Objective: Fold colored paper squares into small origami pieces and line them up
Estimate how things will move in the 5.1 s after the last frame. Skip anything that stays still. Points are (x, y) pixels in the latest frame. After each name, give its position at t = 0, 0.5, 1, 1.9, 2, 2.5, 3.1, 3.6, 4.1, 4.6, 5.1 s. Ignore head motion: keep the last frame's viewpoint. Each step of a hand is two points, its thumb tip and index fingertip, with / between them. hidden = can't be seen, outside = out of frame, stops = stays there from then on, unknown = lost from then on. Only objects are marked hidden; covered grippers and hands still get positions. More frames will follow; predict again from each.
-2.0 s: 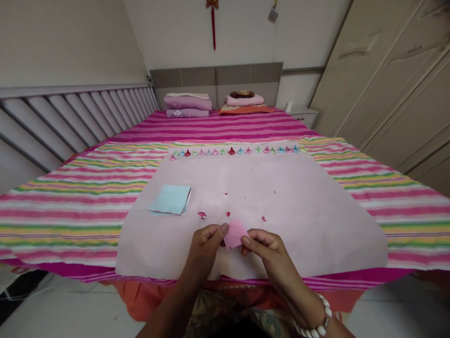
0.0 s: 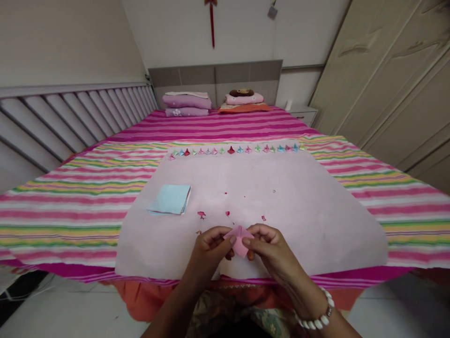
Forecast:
left hand: (237, 237)/(238, 236) (232, 237)/(239, 238) (243, 242)/(236, 225) (238, 232)/(233, 248) (236, 231)/(230, 249) (238, 234)/(241, 233) (236, 234)/(239, 224) (236, 235)/(234, 232) (236, 237)/(233, 235) stops
right hand: (242, 240)/(245, 239) (248, 243)/(246, 239) (242, 239)/(245, 242) (245, 235)/(245, 241) (244, 235)/(245, 241) (247, 230)/(248, 233) (244, 235)/(245, 238) (245, 233)/(245, 238) (246, 230)/(247, 237) (246, 235)/(242, 229) (246, 238)/(241, 230)

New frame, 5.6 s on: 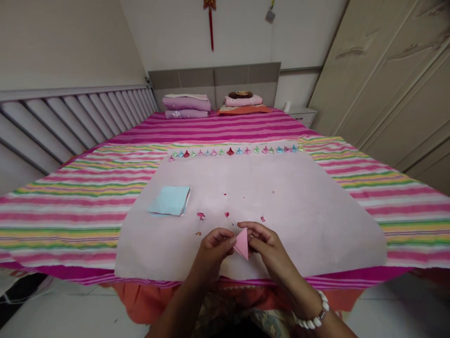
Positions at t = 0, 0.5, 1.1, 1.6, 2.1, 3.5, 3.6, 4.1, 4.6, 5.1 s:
pink folded origami paper: (242, 243) (242, 245) (240, 239) (238, 237) (241, 238) (237, 241) (237, 242) (235, 241) (233, 244) (231, 244)
left hand: (236, 237)/(232, 238) (237, 238)/(234, 237) (239, 241)/(237, 227) (237, 237)/(243, 233) (239, 239)/(241, 231) (233, 233)/(241, 229) (233, 234)/(240, 229) (234, 233)/(234, 230) (235, 231)/(230, 247) (228, 229)/(228, 219)
right hand: (245, 237)/(239, 226) (243, 246)/(237, 232) (243, 239)/(237, 228) (244, 237)/(233, 233) (245, 237)/(242, 232) (237, 242)/(242, 247) (237, 242)/(242, 248) (234, 242)/(239, 247) (230, 244)/(235, 258) (232, 246)/(238, 263)

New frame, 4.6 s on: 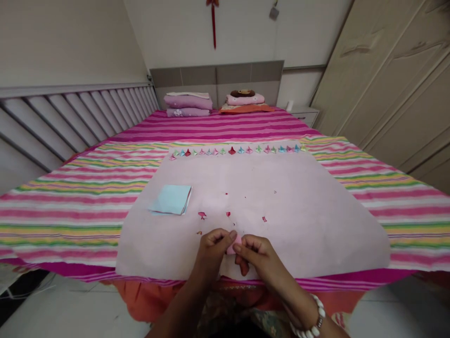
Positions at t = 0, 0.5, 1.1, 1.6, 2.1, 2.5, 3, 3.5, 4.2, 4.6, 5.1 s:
left hand: (237, 231)/(231, 247) (230, 229)/(229, 219) (242, 237)/(244, 241) (231, 237)/(232, 235) (237, 243)/(230, 240) (239, 248)/(231, 243) (237, 254)/(233, 251) (238, 251)/(235, 248) (238, 250)/(239, 253) stops
right hand: (232, 244)/(237, 258) (234, 246)/(239, 263) (239, 248)/(235, 242) (246, 232)/(245, 234) (239, 242)/(241, 238) (239, 243)/(243, 241) (240, 243)/(243, 244) (239, 244)/(241, 244) (239, 243)/(241, 244) (240, 244)/(237, 243) (241, 252)/(234, 245)

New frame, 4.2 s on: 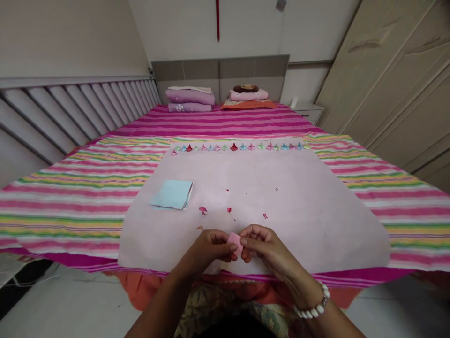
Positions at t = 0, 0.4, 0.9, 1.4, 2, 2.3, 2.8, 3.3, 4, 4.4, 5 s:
pink folded origami paper: (236, 244) (236, 243) (236, 244) (244, 229) (248, 227) (246, 229) (246, 228) (246, 228) (244, 231) (246, 234) (247, 241)
left hand: (239, 245)/(239, 248) (237, 243)/(238, 248) (238, 245)/(238, 251) (247, 228)/(245, 234) (251, 229)/(248, 232) (249, 230)/(245, 234) (249, 231)/(243, 235) (251, 233)/(245, 236) (249, 230)/(246, 236) (251, 233)/(246, 234) (245, 234)/(244, 235)
right hand: (239, 238)/(241, 239) (241, 239)/(237, 238) (242, 247)/(235, 240) (248, 226)/(243, 225) (250, 228)/(247, 225) (251, 225)/(246, 225) (247, 234)/(244, 227) (251, 229)/(240, 221) (248, 230)/(249, 233) (248, 234)/(253, 234) (250, 238)/(248, 237)

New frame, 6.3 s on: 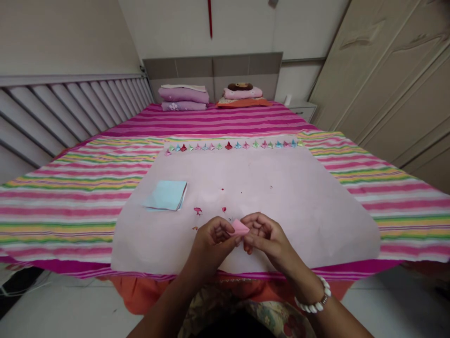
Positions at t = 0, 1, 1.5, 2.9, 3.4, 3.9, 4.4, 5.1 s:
pink folded origami paper: (239, 228) (237, 229) (240, 234) (239, 236) (241, 228) (239, 231) (239, 230) (242, 217)
left hand: (242, 239)/(231, 236) (234, 224)/(237, 234) (238, 234)/(240, 240) (234, 234)/(239, 235) (242, 233)/(234, 231) (242, 230)/(240, 232) (242, 227)/(237, 235) (231, 214)/(233, 216)
right hand: (244, 237)/(243, 225) (243, 228)/(243, 237) (247, 232)/(239, 221) (243, 234)/(243, 230) (243, 233)/(241, 225) (241, 228)/(242, 233) (241, 225)/(243, 232) (245, 211)/(247, 215)

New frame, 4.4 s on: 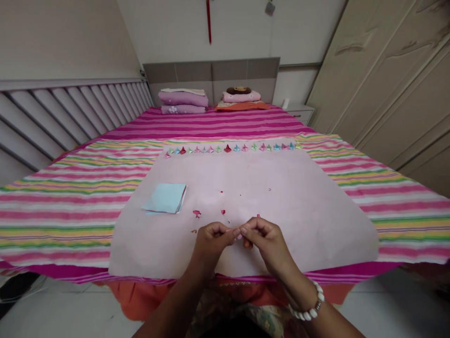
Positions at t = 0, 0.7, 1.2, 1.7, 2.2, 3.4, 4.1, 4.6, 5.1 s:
pink folded origami paper: (238, 233) (241, 220) (241, 212) (237, 211) stops
left hand: (242, 230)/(236, 238) (231, 217)/(232, 219) (235, 212)/(239, 213) (234, 210)/(237, 213) (232, 212)/(234, 212) (234, 214)/(236, 213) (234, 217)/(239, 213) (233, 214)/(239, 210) (232, 211)/(238, 211)
right hand: (241, 228)/(243, 234) (244, 214)/(247, 217) (245, 205)/(245, 211) (238, 208)/(237, 210) (241, 211)/(240, 212) (244, 211)/(242, 215) stops

